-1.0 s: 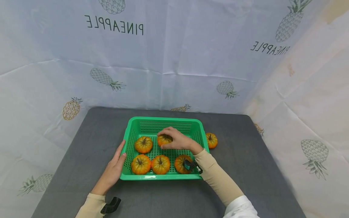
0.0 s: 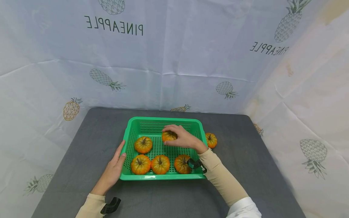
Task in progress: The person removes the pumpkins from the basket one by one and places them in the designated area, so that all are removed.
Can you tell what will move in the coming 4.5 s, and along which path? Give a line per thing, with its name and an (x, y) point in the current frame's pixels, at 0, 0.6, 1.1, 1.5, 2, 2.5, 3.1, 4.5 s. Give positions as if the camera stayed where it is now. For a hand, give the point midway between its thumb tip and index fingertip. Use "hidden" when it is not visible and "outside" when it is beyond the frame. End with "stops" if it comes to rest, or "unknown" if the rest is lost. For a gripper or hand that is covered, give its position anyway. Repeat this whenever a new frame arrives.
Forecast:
small orange pumpkin: (170, 137) (174, 134) (178, 132) (183, 131) (193, 129) (199, 127) (205, 125) (219, 121)
right hand: (163, 139) (167, 136) (171, 134) (176, 132) (186, 129) (193, 126) (198, 124) (214, 120)

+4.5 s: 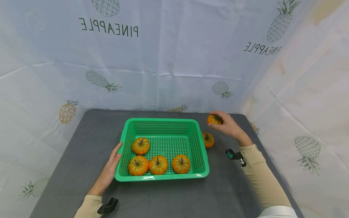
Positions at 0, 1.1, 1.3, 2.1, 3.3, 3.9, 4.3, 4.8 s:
small orange pumpkin: (215, 121) (221, 119) (221, 119) (222, 122) (224, 127) (224, 128) (224, 130) (224, 132)
right hand: (210, 119) (218, 117) (219, 117) (219, 120) (222, 125) (222, 127) (222, 128) (222, 131)

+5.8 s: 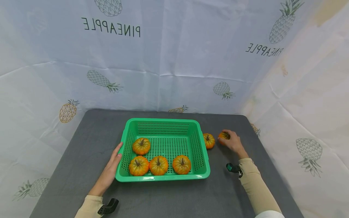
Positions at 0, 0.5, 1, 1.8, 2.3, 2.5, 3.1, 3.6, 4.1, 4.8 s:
right hand: (222, 136) (221, 137) (221, 138) (224, 130) (223, 120) (221, 117) (211, 111) (202, 109) (196, 108) (184, 105)

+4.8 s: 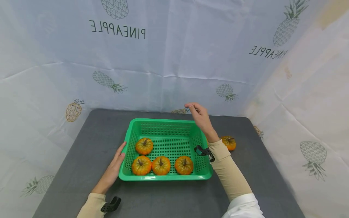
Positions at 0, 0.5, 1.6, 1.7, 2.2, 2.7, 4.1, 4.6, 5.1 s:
right hand: (187, 106) (181, 107) (155, 115) (153, 116) (147, 122) (141, 129) (137, 149) stops

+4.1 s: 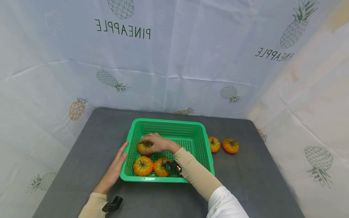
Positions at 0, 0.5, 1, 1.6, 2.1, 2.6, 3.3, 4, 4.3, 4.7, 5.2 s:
small orange pumpkin: (146, 147) (148, 148) (149, 149) (150, 147) (150, 146) (150, 146) (149, 142) (153, 138) (156, 137) (161, 138) (166, 136)
right hand: (139, 149) (142, 149) (142, 150) (142, 148) (142, 148) (143, 149) (142, 144) (146, 139) (150, 138) (155, 139) (160, 137)

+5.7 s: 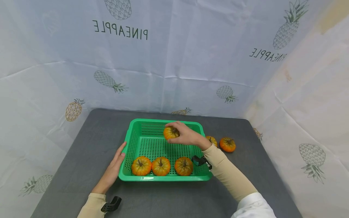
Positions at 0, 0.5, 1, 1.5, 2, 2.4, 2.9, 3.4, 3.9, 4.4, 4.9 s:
small orange pumpkin: (171, 133) (177, 131) (184, 128) (190, 126) (195, 125) (200, 123) (204, 121) (211, 119) (219, 118) (226, 119) (235, 119)
right hand: (166, 135) (171, 132) (178, 129) (185, 125) (189, 125) (194, 121) (199, 119) (205, 118) (214, 116) (222, 116) (231, 117)

